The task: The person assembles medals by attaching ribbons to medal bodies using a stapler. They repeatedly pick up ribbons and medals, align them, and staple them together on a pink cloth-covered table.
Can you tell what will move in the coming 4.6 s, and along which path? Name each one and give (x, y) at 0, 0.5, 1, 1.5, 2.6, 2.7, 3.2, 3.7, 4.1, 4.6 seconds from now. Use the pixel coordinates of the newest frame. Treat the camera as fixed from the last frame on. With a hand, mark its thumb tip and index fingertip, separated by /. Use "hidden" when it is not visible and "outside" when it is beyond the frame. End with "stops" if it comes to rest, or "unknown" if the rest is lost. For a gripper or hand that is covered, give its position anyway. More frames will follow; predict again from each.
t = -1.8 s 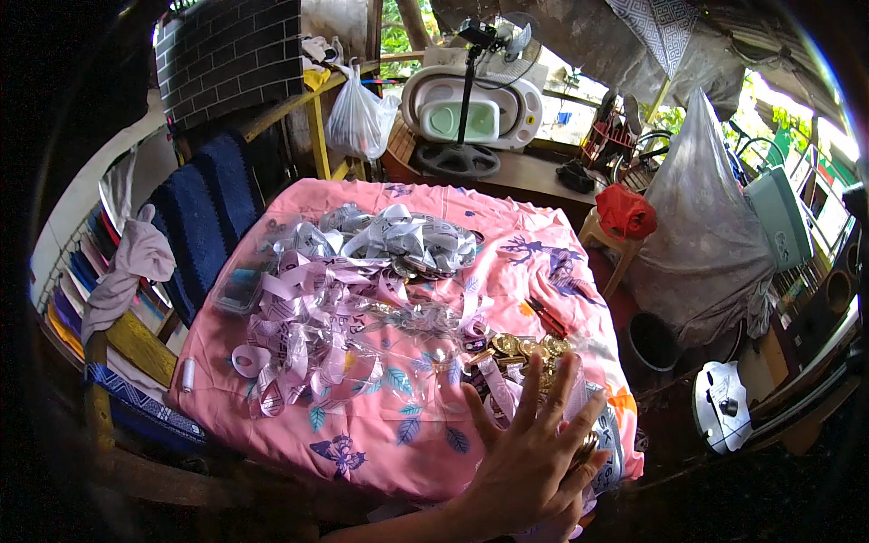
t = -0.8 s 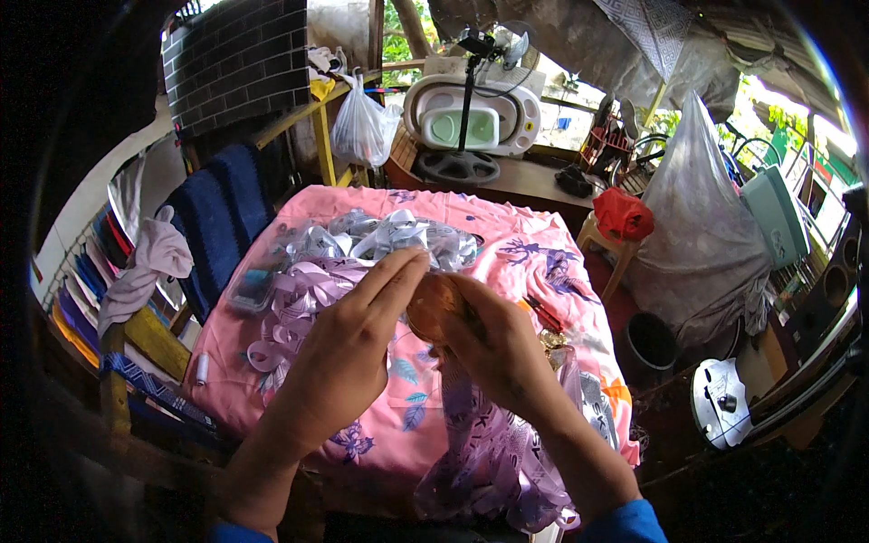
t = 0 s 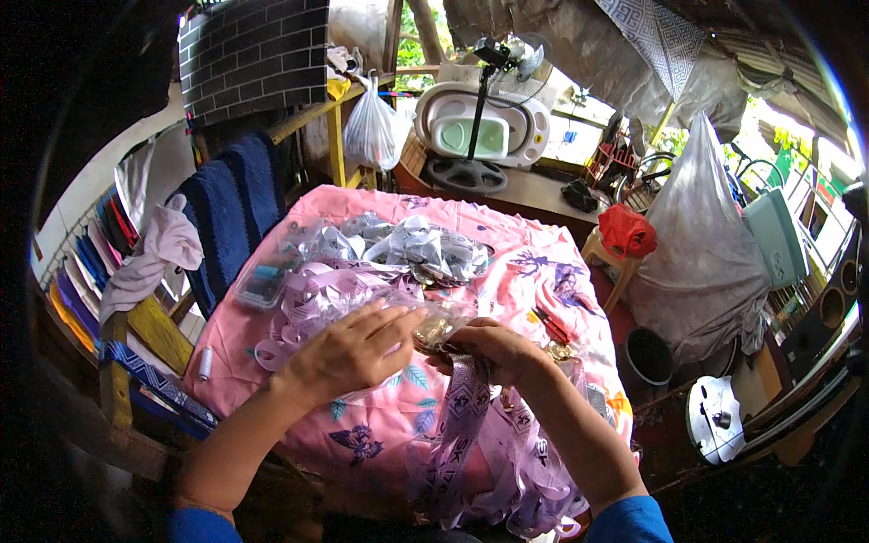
clear plastic bag: (414, 315) (389, 248) (437, 328) (407, 363) (449, 434) (432, 398) stops
bunch of gold medals with lilac ribbons: (437, 334) (426, 254) (396, 313) (373, 364) hidden hidden (406, 369) stops
bunch of gold medals with lilac ribbons: (558, 353) (558, 353) (558, 353) (558, 353) (558, 353) (558, 353) (530, 352) (530, 353) (528, 341) (553, 331)
left hand: (396, 357)/(405, 346) (432, 312)/(449, 305) (418, 309)/(433, 298) (410, 339)/(424, 325) (393, 453)/(430, 430) (396, 449)/(438, 429) (507, 351)/(508, 341) (510, 354)/(502, 340) (510, 337)/(503, 331) (544, 305)/(551, 326)
right hand: (442, 331)/(429, 335) (430, 289)/(416, 261) (399, 337)/(385, 319) (380, 364)/(363, 357) (545, 388)/(568, 374) (540, 386)/(558, 368) (532, 360)/(542, 346) (531, 365)/(543, 337) (537, 352)/(545, 328) (554, 341)/(560, 316)

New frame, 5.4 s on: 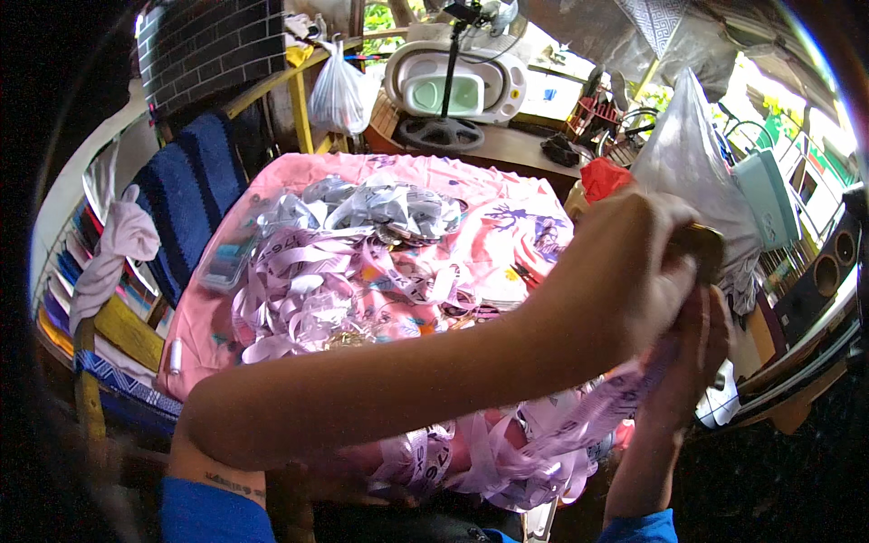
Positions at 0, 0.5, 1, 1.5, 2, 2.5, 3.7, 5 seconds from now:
clear plastic bag: (342, 337) (374, 359) (339, 340) (353, 354) (370, 392) stops
bunch of gold medals with lilac ribbons: (348, 337) (335, 351) hidden hidden hidden hidden hidden hidden
bunch of gold medals with lilac ribbons: (695, 252) (504, 434) (344, 344) (346, 343) (347, 353) stops
bunch of pink-faced gold medals with lilac ribbons: hidden hidden hidden (488, 378) (491, 371) (734, 399) (482, 311) hidden
left hand: (690, 269)/(690, 258) (447, 403)/(446, 372) (386, 371)/(376, 349) (375, 414)/(380, 382) (443, 338)/(443, 321) (454, 349)/(457, 328) (460, 322)/(457, 288) (693, 363)/(673, 327)
right hand: (682, 289)/(671, 289) (517, 434)/(512, 442) (355, 355)/(352, 345) (503, 404)/(499, 388) (485, 393)/(497, 357) (735, 390)/(716, 397) (493, 306)/(503, 303) (660, 393)/(685, 357)

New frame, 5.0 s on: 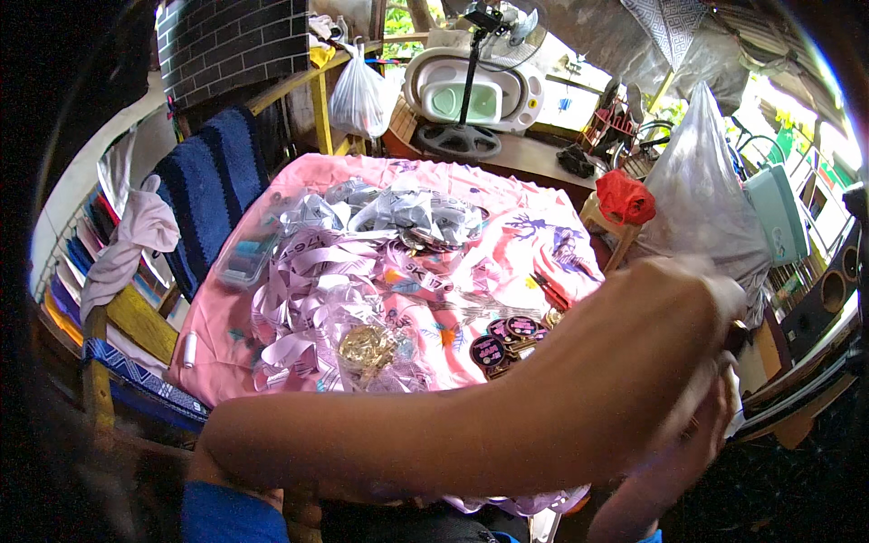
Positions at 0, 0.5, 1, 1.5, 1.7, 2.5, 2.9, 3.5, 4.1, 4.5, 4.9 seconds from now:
clear plastic bag: (376, 357) (374, 367) (386, 370) (402, 389) stops
bunch of pink-faced gold medals with lilac ribbons: hidden (441, 422) (375, 342) hidden hidden hidden hidden hidden hidden hidden (356, 342)
pair of gold medals with lilac ribbons: hidden hidden (562, 316) (558, 313) (557, 311) (552, 307) (589, 255) (532, 271) (563, 315) (591, 279) (593, 272)
pink-faced medal with silver ribbon: (489, 352) (489, 352) (489, 352) (489, 352) (489, 352) (511, 326) (520, 279) (485, 315) (485, 319) stops
pink-faced medal with silver ribbon: (525, 327) (525, 327) (525, 327) (530, 321) (532, 319) (537, 312) (575, 260) (518, 275) (521, 302) stops
left hand: (710, 370)/(693, 337) (411, 423)/(414, 395) (402, 422)/(402, 402) (503, 346)/(497, 317) (468, 359)/(501, 319) (496, 346)/(514, 331) (511, 307)/(517, 288) (478, 338)/(486, 318) (474, 321)/(474, 301) (510, 276)/(508, 268) (577, 277)/(570, 267)
right hand: (675, 400)/(698, 367) (447, 422)/(442, 444) (381, 388)/(376, 339) (519, 324)/(547, 322) (519, 338)/(541, 322) (542, 318)/(540, 305) (587, 269)/(591, 245) (525, 274)/(520, 268) (552, 327)/(576, 319) (592, 284)/(595, 283) (586, 284)/(593, 277)

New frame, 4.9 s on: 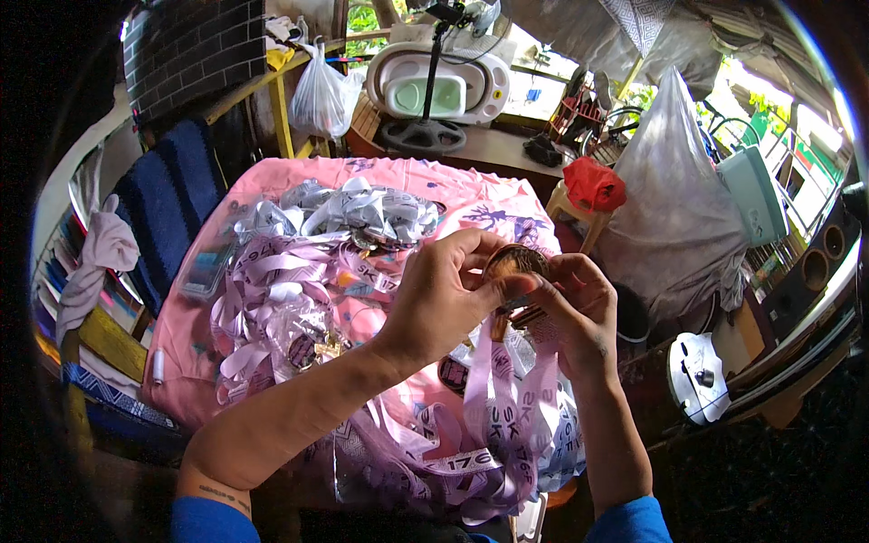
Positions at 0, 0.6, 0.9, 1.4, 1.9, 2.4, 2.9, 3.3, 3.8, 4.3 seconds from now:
clear plastic bag: (312, 346) (312, 346) (313, 385) (310, 366) (320, 366) (312, 364) (309, 370) (317, 378) (330, 372) (304, 354)
pair of gold medals with lilac ribbons: (516, 269) (608, 433) (429, 493) (316, 344) (298, 336) (286, 337) (276, 341) (282, 343) (295, 336) (290, 342)
left hand: (522, 271)/(516, 260) (604, 457)/(604, 384) (381, 485)/(348, 430) (348, 407)/(340, 386) (348, 432)/(343, 417) (366, 452)/(361, 437) (398, 470)/(377, 459) (375, 469)/(359, 462) (366, 455)/(363, 430) (378, 428)/(381, 400)
right hand: (534, 277)/(542, 269) (610, 465)/(609, 433) (461, 489)/(445, 513) (320, 364)/(312, 356) (388, 471)/(360, 398) (367, 431)/(355, 395) (382, 433)/(374, 407) (395, 420)/(399, 412) (338, 336)/(330, 331) (488, 294)/(500, 301)

